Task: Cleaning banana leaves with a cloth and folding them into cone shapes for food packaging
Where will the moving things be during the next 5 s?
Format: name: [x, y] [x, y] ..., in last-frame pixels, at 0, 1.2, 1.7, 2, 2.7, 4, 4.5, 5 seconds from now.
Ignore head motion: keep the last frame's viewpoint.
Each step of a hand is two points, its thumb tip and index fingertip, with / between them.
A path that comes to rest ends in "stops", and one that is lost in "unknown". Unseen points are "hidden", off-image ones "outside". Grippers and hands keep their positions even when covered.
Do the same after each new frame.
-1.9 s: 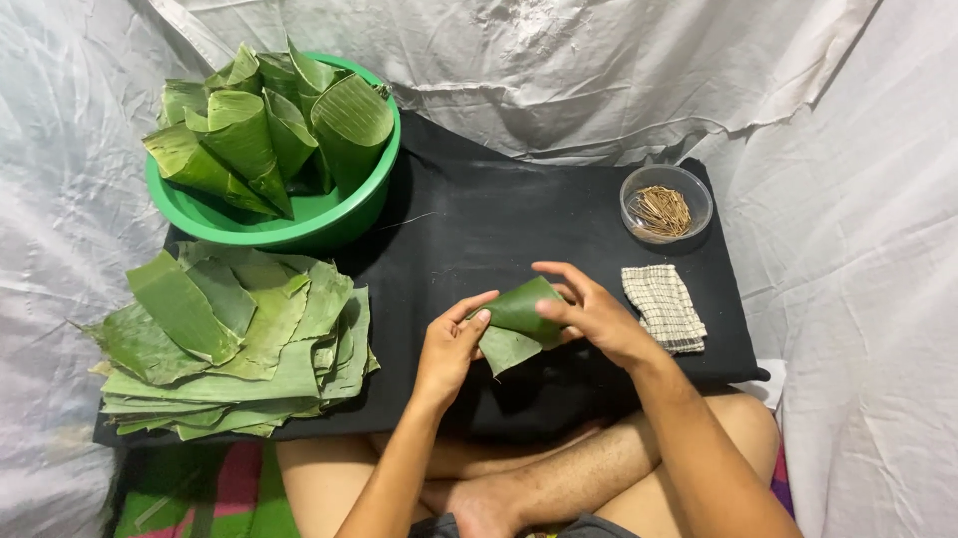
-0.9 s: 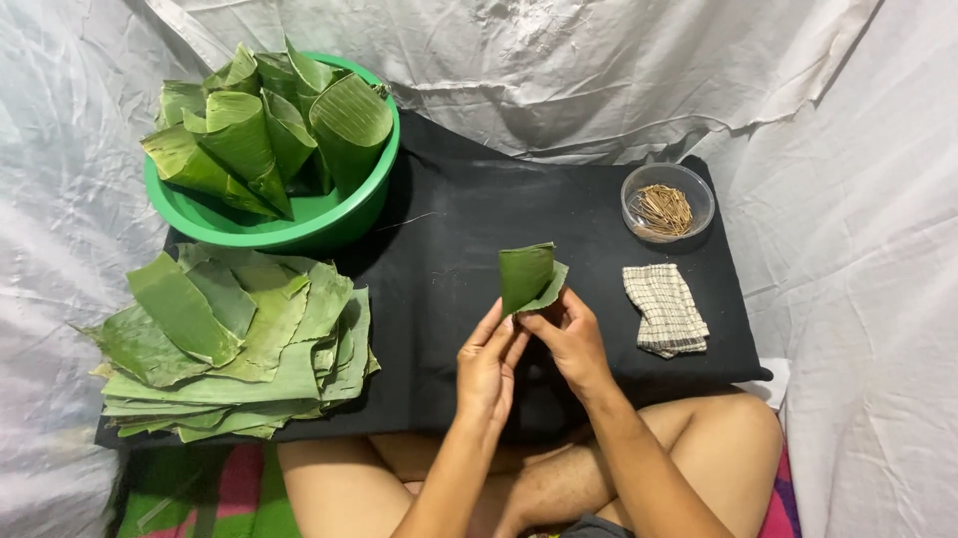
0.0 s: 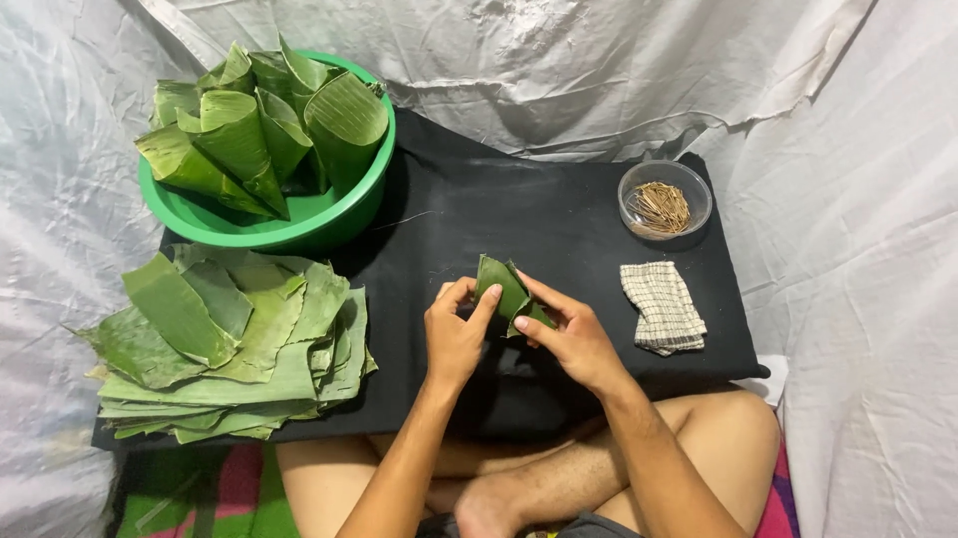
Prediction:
banana leaf piece rolled into a cone: [506, 294] [507, 307] [509, 305] [512, 303] [516, 301] [576, 272] [604, 242] [600, 235]
left hand: [501, 290]/[496, 296] [507, 289]/[498, 298] [494, 291]/[497, 298] [488, 283]/[502, 298] [504, 294]/[512, 299] [607, 293]/[581, 269] [629, 253]/[601, 241] [626, 249]/[600, 237]
right hand: [519, 326]/[524, 280] [527, 325]/[529, 292] [538, 324]/[539, 293] [542, 325]/[545, 290] [546, 316]/[546, 290] [625, 297]/[624, 280] [675, 251]/[671, 241] [630, 207]/[635, 217]

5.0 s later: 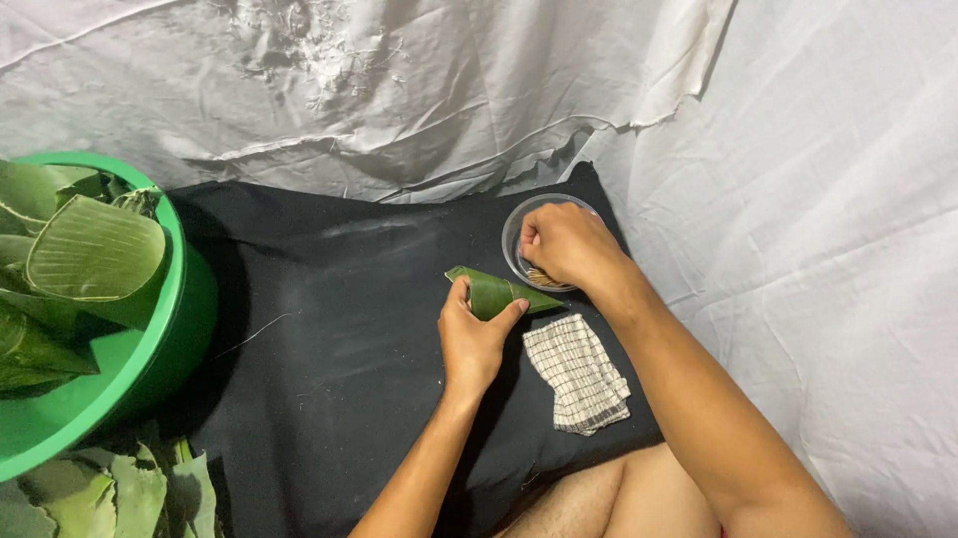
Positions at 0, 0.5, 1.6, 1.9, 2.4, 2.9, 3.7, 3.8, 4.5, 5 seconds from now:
banana leaf piece rolled into a cone: [497, 294] [498, 294] [497, 310] [496, 313] [496, 315] [497, 316] [494, 323] [494, 321] [493, 311] [497, 319]
small wooden toothpick: hidden [526, 250] [545, 316] [541, 322] [538, 322] [540, 325] [534, 328] [533, 327] [531, 329] [532, 338]
left hand: [528, 309]/[498, 294] [528, 307]/[498, 294] [523, 322]/[494, 310] [526, 325]/[494, 311] stops
right hand: [530, 246]/[537, 256] [528, 241]/[538, 244] [546, 326]/[547, 295] [548, 334]/[543, 311] [548, 329]/[550, 322] [547, 332]/[550, 326] [543, 335]/[542, 335] [544, 336]/[544, 335] [541, 337]/[540, 337] [540, 338]/[557, 356]

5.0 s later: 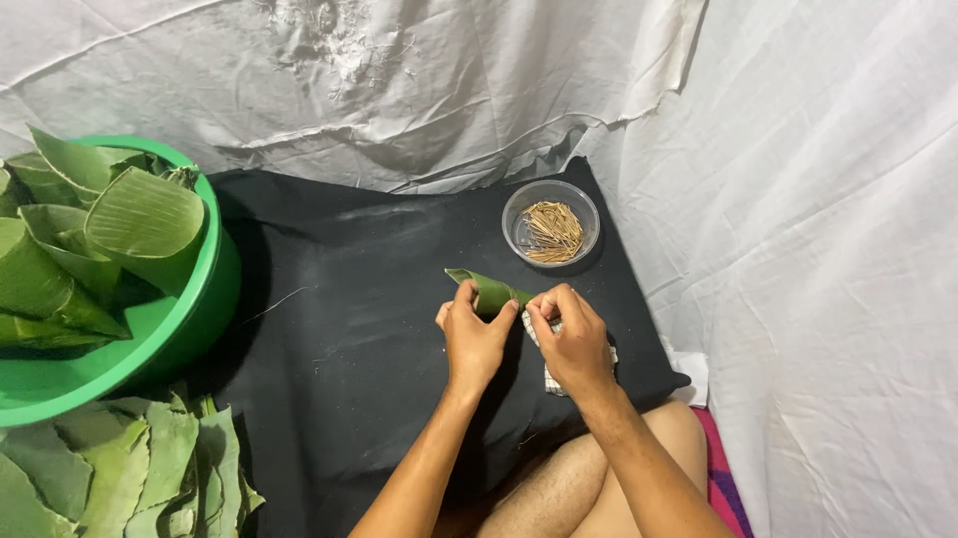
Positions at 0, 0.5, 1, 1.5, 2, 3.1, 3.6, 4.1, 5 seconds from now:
banana leaf piece rolled into a cone: [491, 293] [481, 295] [452, 315] [389, 340] [369, 311] [380, 310] stops
left hand: [516, 305]/[493, 295] [502, 305]/[487, 294] [468, 321]/[462, 307] [375, 345]/[348, 324] [370, 334]/[365, 312] [383, 340]/[373, 325] [381, 341]/[367, 322] [388, 347]/[376, 317] [388, 345]/[376, 316]
right hand: [530, 307]/[545, 321] [529, 308]/[538, 309] [499, 331]/[495, 314] [451, 363]/[447, 338] [399, 355]/[403, 340] [402, 334]/[403, 318] [395, 339]/[405, 321] [399, 339]/[405, 321] [402, 332]/[407, 319]

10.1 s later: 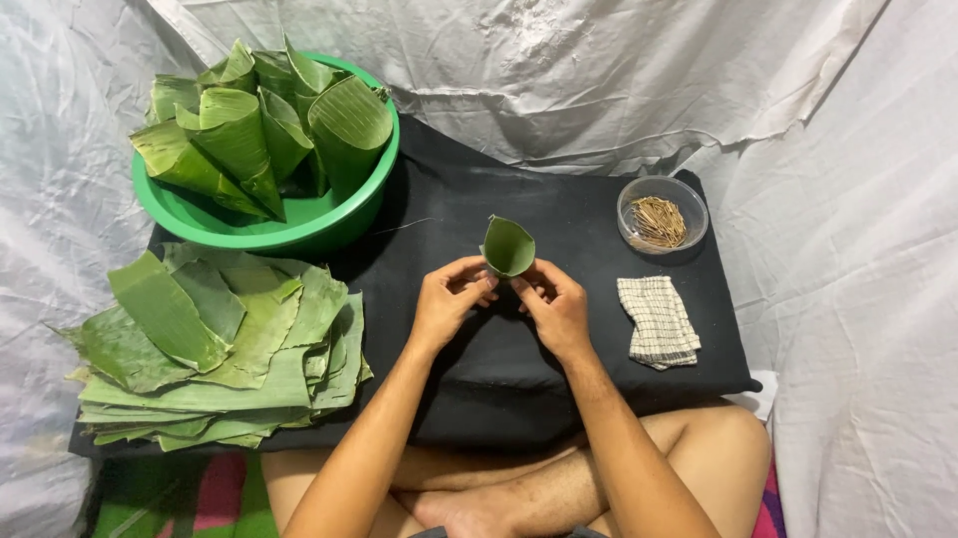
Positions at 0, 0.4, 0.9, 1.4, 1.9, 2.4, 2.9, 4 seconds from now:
banana leaf piece rolled into a cone: [507, 250] [508, 258] [504, 258] [501, 268] [502, 266] [502, 267] [499, 270] [482, 256]
left hand: [495, 283]/[492, 260] [493, 284]/[491, 261] [473, 264]/[488, 259] [483, 270]/[476, 250] [493, 278]/[480, 250] stops
right hand: [513, 282]/[516, 268] [514, 281]/[516, 266] [530, 276]/[517, 266] [532, 273]/[515, 261] [518, 278]/[515, 263] [520, 278]/[517, 260] [516, 277]/[511, 255] [502, 291]/[498, 276]

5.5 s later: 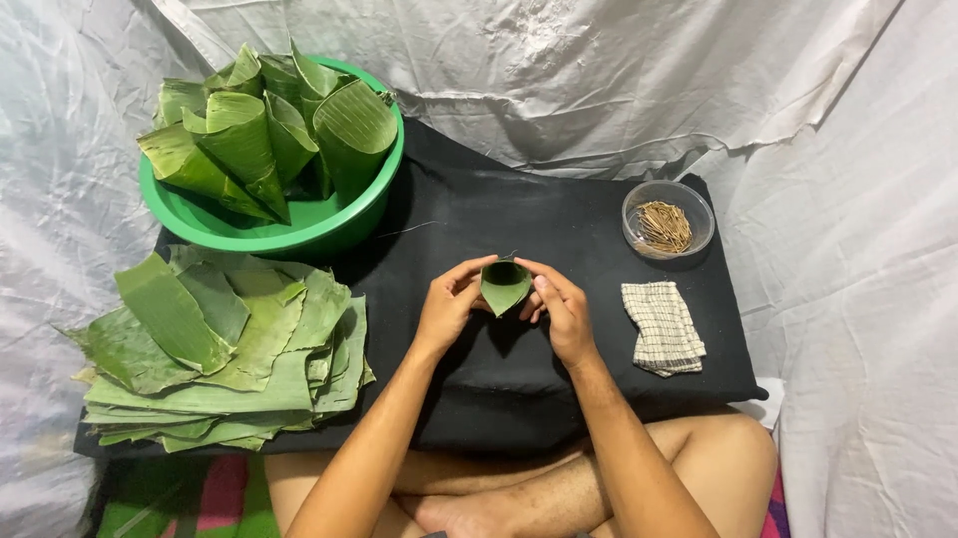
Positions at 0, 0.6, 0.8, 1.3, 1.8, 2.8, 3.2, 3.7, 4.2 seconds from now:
banana leaf piece rolled into a cone: [504, 285] [503, 283] [505, 266] [503, 255] stops
left hand: [489, 281]/[496, 256] [501, 293]/[497, 263] [504, 290]/[499, 272] [505, 291]/[496, 284] [500, 287]/[504, 277] [500, 291]/[495, 265] [501, 293]/[498, 270] stops
right hand: [541, 280]/[519, 263] [525, 293]/[515, 264] [521, 288]/[518, 269] [517, 286]/[518, 276] stops

